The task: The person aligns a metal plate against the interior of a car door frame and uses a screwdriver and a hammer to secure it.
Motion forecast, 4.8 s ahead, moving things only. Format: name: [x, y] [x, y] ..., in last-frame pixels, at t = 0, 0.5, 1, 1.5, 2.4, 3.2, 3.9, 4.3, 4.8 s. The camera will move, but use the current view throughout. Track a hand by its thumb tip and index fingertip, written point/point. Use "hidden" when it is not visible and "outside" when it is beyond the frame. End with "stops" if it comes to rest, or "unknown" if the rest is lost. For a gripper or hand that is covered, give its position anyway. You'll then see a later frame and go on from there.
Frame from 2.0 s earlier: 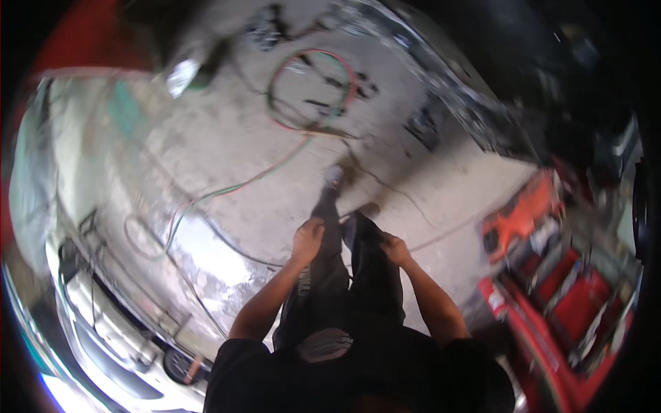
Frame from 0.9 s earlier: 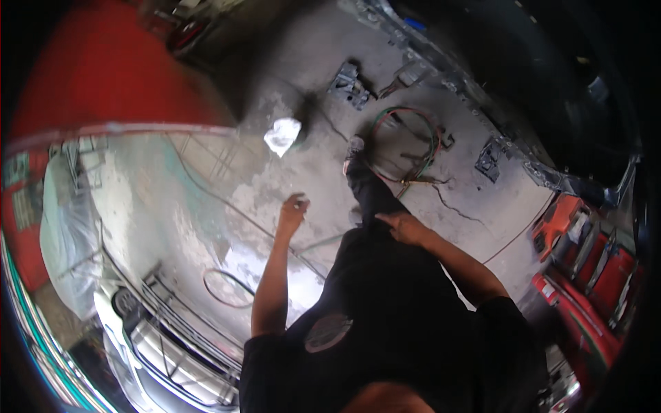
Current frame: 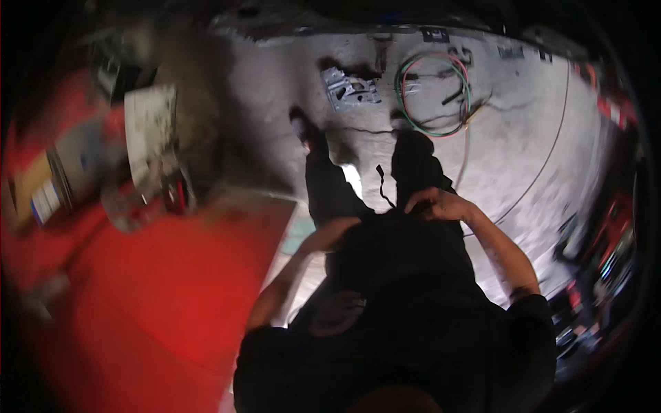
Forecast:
stamped metal plate: [349, 89] [349, 89] [349, 89] [349, 89] [353, 87] [351, 78] [315, 50] [340, 44] [305, 24]
left hand: [352, 226]/[360, 223] [343, 165]/[348, 158] [355, 132]/[361, 127] [347, 124]/[348, 116] [326, 86]/[322, 74] [328, 73]/[328, 72] [302, 52]/[300, 48] [331, 68]/[312, 57] [297, 35]/[300, 29]
right hand: [419, 221]/[406, 214] [385, 116]/[378, 108] [387, 112]/[380, 97] [398, 79]/[402, 73] [354, 72]/[353, 69] [396, 74]/[399, 58] [338, 41]/[340, 26] [363, 32]/[367, 26] [331, 19]/[341, 13]

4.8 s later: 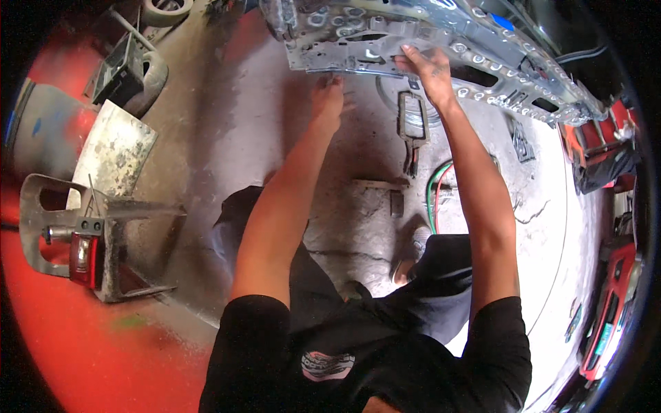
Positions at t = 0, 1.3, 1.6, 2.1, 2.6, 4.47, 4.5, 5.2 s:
stamped metal plate: [362, 54] [353, 52] [354, 54] [357, 60] [370, 88] [363, 113] [363, 113] [358, 57]
left hand: [338, 79]/[340, 78] [320, 76]/[321, 70] [327, 80]/[325, 74] [324, 81]/[323, 74] [298, 72]/[314, 72] [305, 76]/[307, 72] [306, 76]/[308, 72] [304, 57]/[309, 56]
right hand: [406, 46]/[412, 50] [407, 49]/[404, 55] [404, 48]/[403, 52] [403, 61]/[400, 62] [409, 104]/[409, 86] [400, 115]/[398, 90] [400, 114]/[399, 89] [394, 67]/[410, 66]

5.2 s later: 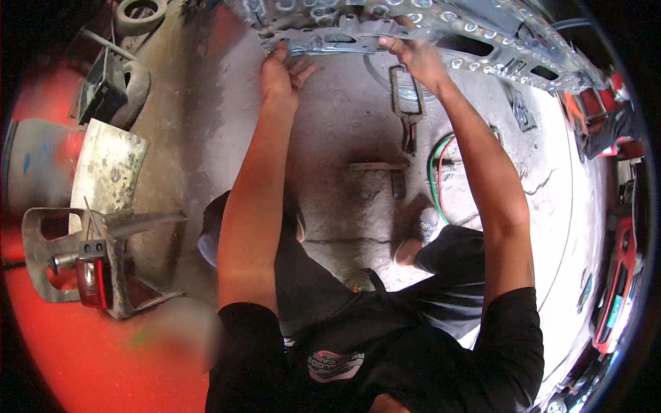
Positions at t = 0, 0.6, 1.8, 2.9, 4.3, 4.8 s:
stamped metal plate: [339, 36] [350, 62] [370, 122] [337, 142] hidden [369, 154]
left hand: [280, 44]/[286, 42] [284, 69]/[285, 63] [355, 137]/[353, 128] [337, 174]/[335, 156] [384, 138]/[391, 126] [506, 25]/[516, 5]
right hand: [379, 43]/[396, 40] [387, 86]/[387, 79] [391, 180]/[390, 175] [446, 175]/[448, 167] [455, 163]/[455, 154] [450, 159]/[448, 152]

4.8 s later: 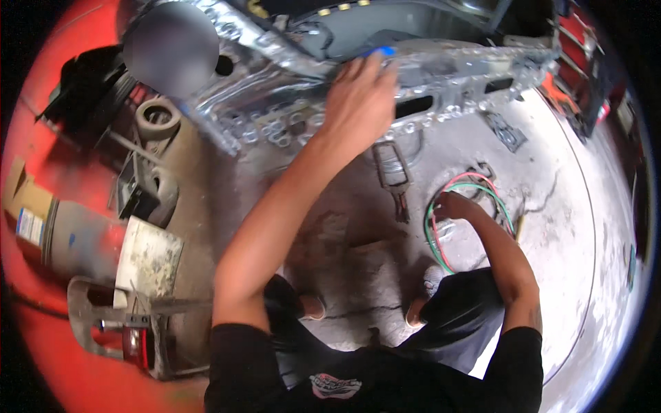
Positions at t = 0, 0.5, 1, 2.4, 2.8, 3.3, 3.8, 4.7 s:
long metal screwdriver: hidden hidden hidden hidden hidden hidden [511, 176] [379, 287]
left hand: [395, 89]/[395, 62] [388, 61]/[391, 52] [399, 61]/[388, 56] [429, 89]/[415, 65] [431, 89]/[423, 71] [419, 75]/[416, 61] [373, 109]/[369, 107] [317, 249]/[318, 249]
right hand: [436, 215]/[435, 209] [438, 213]/[435, 208] [422, 210]/[420, 200] [395, 8]/[380, 10] [283, 105]/[277, 103] [366, 41]/[362, 35] [501, 142]/[498, 141] [395, 302]/[388, 289]

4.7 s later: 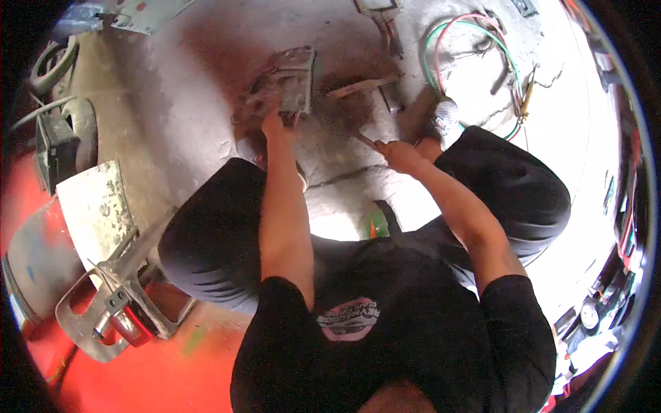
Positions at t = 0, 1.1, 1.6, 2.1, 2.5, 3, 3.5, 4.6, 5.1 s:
stamped metal plate: [281, 86] [276, 74] [286, 63] [278, 63] [270, 70] [286, 70] [294, 48] [414, 40] [457, 16]
wooden-handled hammer: [364, 87] [321, 113] [333, 113] stops
small dark metal block: [391, 98] [391, 98] [392, 95] [325, 79] [321, 85] [325, 84] [312, 83] stops
long metal screwdriver: [370, 142] hidden [385, 157] stops
left hand: [275, 101]/[276, 100] [274, 91]/[275, 87] [268, 86]/[271, 79] [257, 83]/[259, 76] [268, 92]/[269, 86] [282, 89]/[277, 85] [261, 68]/[264, 65] [309, 53]/[327, 52] [392, 54]/[381, 44]
right hand: [388, 157]/[377, 141] [347, 125]/[342, 117] [385, 101]/[399, 84] [324, 85]/[325, 81] [335, 92]/[332, 83] [336, 96]/[335, 84] [374, 136]/[379, 138] [415, 61]/[403, 44] [415, 90]/[421, 66]

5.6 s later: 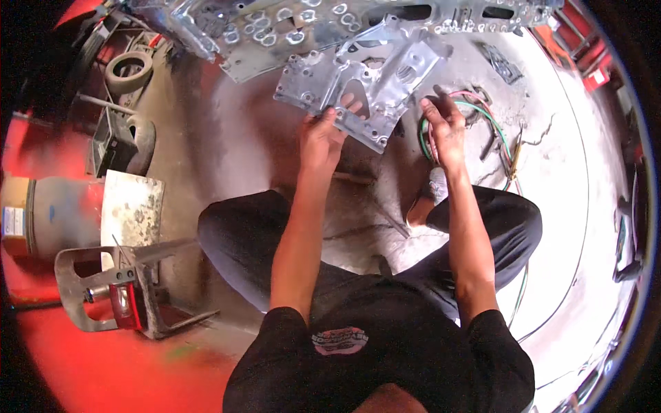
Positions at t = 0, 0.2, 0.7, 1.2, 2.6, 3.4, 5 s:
stamped metal plate: [359, 83] [374, 82] [322, 41] [284, 45] [278, 47] [279, 39] [280, 40]
left hand: [332, 110]/[338, 93] [343, 111]/[347, 94] [312, 75]/[311, 78] [276, 74]/[282, 72] [272, 73]/[278, 75] stops
right hand: [426, 102]/[435, 90] [416, 99]/[417, 90] [365, 41]/[375, 32] [314, 23]/[327, 16] [313, 19]/[319, 17] [308, 22]/[322, 22] [310, 24]/[322, 24]

